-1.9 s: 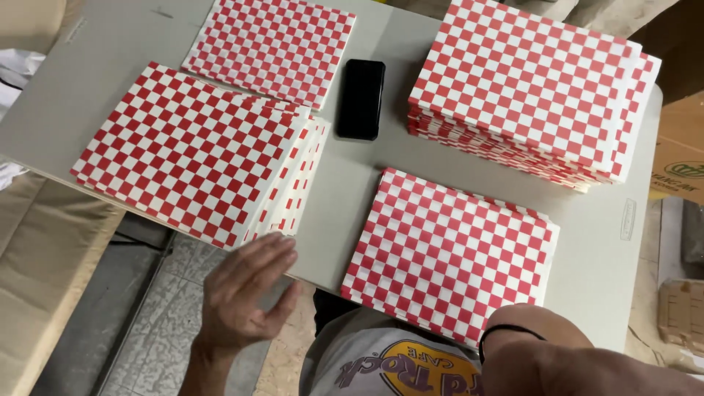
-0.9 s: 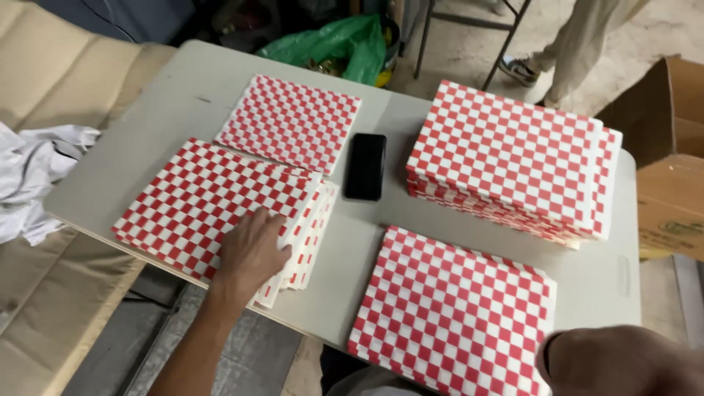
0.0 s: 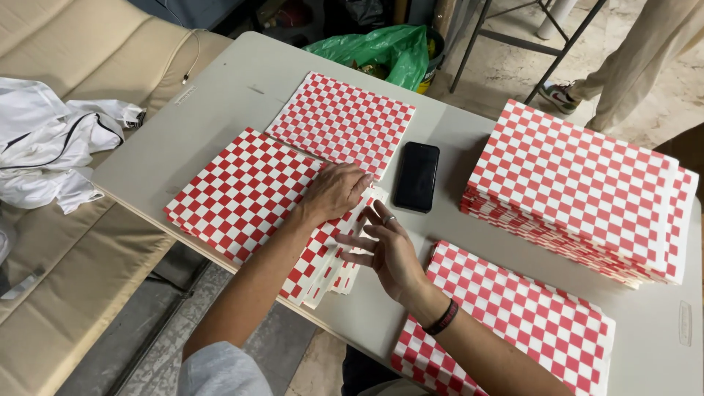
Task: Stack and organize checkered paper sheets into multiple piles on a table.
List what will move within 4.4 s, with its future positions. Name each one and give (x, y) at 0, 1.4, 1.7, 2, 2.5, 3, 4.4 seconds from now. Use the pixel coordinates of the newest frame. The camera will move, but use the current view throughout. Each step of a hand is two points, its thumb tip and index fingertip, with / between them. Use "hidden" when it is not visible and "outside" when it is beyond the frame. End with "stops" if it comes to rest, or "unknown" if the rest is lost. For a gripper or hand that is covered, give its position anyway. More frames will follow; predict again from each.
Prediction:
bundle of red-and-white checkered paper sheets: (262, 207) (254, 208) (252, 204) (257, 204) (398, 233) (542, 313) (503, 331)
left hand: (374, 178)/(358, 194) (320, 142)/(332, 177) (314, 138)/(323, 171) (324, 119)/(326, 140) (308, 212)/(309, 234) (456, 288)/(459, 268) (482, 322)/(463, 300)
right hand: (367, 229)/(374, 206) (358, 188)/(350, 186) (320, 225)/(323, 222) (325, 211)/(318, 211) (537, 256)/(516, 226) (674, 384)/(651, 362) (580, 363)/(571, 363)

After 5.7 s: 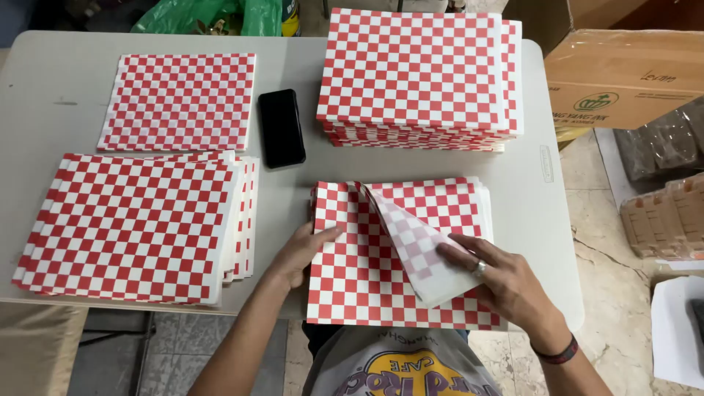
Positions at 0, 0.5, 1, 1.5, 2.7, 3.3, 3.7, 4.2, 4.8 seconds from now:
bundle of red-and-white checkered paper sheets: (398, 259) (407, 265) (411, 279) (413, 270) (404, 247) (409, 282) (409, 276) (418, 278) (425, 266)
left hand: (333, 232)/(326, 234) (348, 248)/(350, 246) (347, 258)/(365, 219) (365, 273)/(371, 222) (347, 230)/(352, 225) (357, 259)/(368, 209) (351, 256)/(354, 227) (365, 255)/(351, 218) (383, 268)/(363, 235)
right hand: (480, 267)/(437, 238) (480, 252)/(467, 245) (475, 261)/(458, 231) (467, 267)/(457, 226) (463, 237)/(457, 218) (460, 261)/(451, 218) (475, 248)/(470, 248) (466, 235)/(466, 237) (458, 249)/(455, 237)

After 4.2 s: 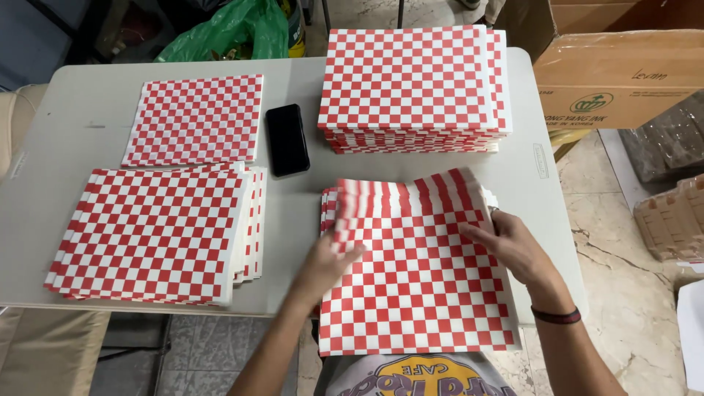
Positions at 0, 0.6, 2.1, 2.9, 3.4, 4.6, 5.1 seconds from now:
left hand: (364, 251)/(351, 218) (382, 263)/(363, 234) (356, 248)/(357, 250) (362, 271)/(363, 240) (357, 238)/(346, 241) (353, 233)/(356, 238) (358, 253)/(365, 215)
right hand: (461, 230)/(462, 233) (455, 245)/(452, 234) (466, 239)/(478, 252) (470, 262)/(461, 252) (463, 220)/(467, 233) (465, 225)/(460, 231) (468, 257)/(448, 216)

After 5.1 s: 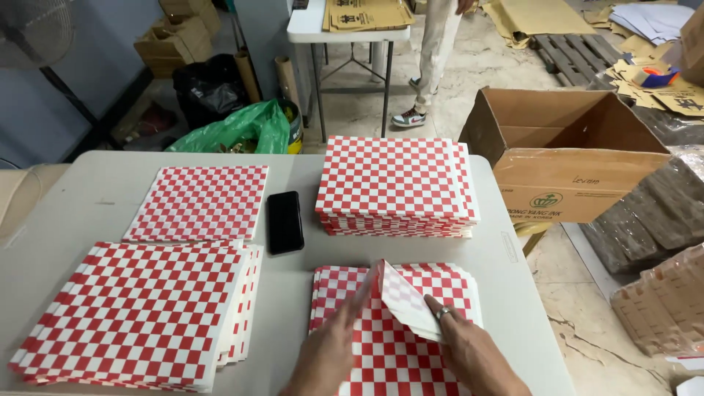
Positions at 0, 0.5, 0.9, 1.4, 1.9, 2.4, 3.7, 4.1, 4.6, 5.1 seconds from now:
bundle of red-and-white checkered paper sheets: (398, 352) (397, 348) (393, 357) (398, 346) (405, 315) (400, 313) (399, 326) (401, 341) (392, 341) (404, 341)
left hand: (345, 329)/(353, 290) (349, 324)/(349, 313) (347, 340)/(355, 308) (341, 344)/(358, 282) (328, 328)/(306, 312) (333, 327)/(309, 303) (348, 305)/(342, 309) (341, 314)/(353, 305) (341, 306)/(335, 309) (345, 317)/(346, 306)
right hand: (450, 335)/(429, 293) (449, 319)/(450, 328) (449, 338)/(446, 325) (449, 327)/(433, 300) (473, 325)/(498, 320) (467, 322)/(470, 303) (455, 308)/(454, 288) (463, 318)/(458, 297) (457, 326)/(441, 306) (446, 306)/(446, 312)

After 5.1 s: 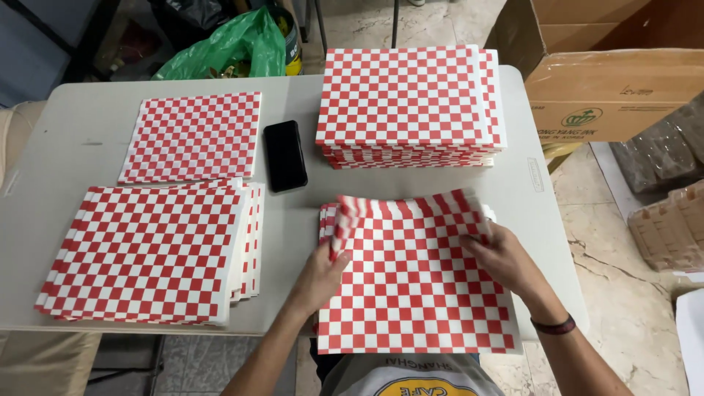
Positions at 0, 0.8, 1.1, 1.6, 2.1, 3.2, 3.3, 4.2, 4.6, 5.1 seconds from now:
bundle of red-and-white checkered paper sheets: (416, 280) (416, 302) (411, 293) (417, 307) (422, 309) (425, 299) (420, 296) (425, 315) (419, 307) (433, 324)
left hand: (354, 260)/(355, 247) (361, 270)/(367, 229) (370, 280)/(360, 232) (366, 287)/(373, 238) (373, 300)/(384, 255) (367, 292)/(374, 251) (365, 276)/(366, 264) (365, 294)/(372, 251) (376, 279)/(371, 276) (371, 299)/(380, 247)
right hand: (462, 245)/(462, 250) (464, 272)/(455, 247) (463, 262)/(455, 249) (466, 280)/(439, 231) (464, 287)/(452, 249) (464, 273)/(467, 266) (466, 258)/(472, 264) (473, 282)/(461, 259) (478, 287)/(479, 283) (464, 290)/(455, 263)

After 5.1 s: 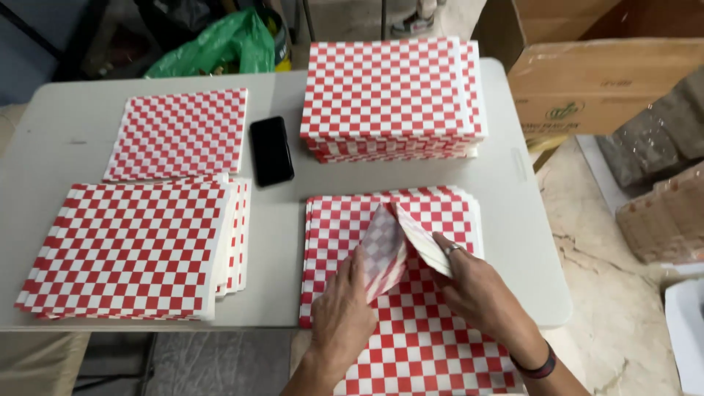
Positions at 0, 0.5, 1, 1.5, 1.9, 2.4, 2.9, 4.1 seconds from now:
bundle of red-and-white checkered paper sheets: (416, 314) (406, 305) (417, 308) (407, 316) (408, 322) (413, 319) (398, 258) (391, 277)
left hand: (355, 292)/(362, 239) (363, 280)/(347, 253) (364, 300)/(358, 253) (346, 282)/(347, 249) (366, 306)/(361, 252) (349, 307)/(365, 248) (317, 260)/(311, 224) (341, 258)/(341, 257)
right hand: (446, 280)/(437, 253) (447, 270)/(447, 272) (451, 289)/(444, 248) (455, 272)/(459, 283) (452, 291)/(432, 246) (457, 292)/(439, 266) (492, 250)/(480, 236) (444, 251)/(446, 256)

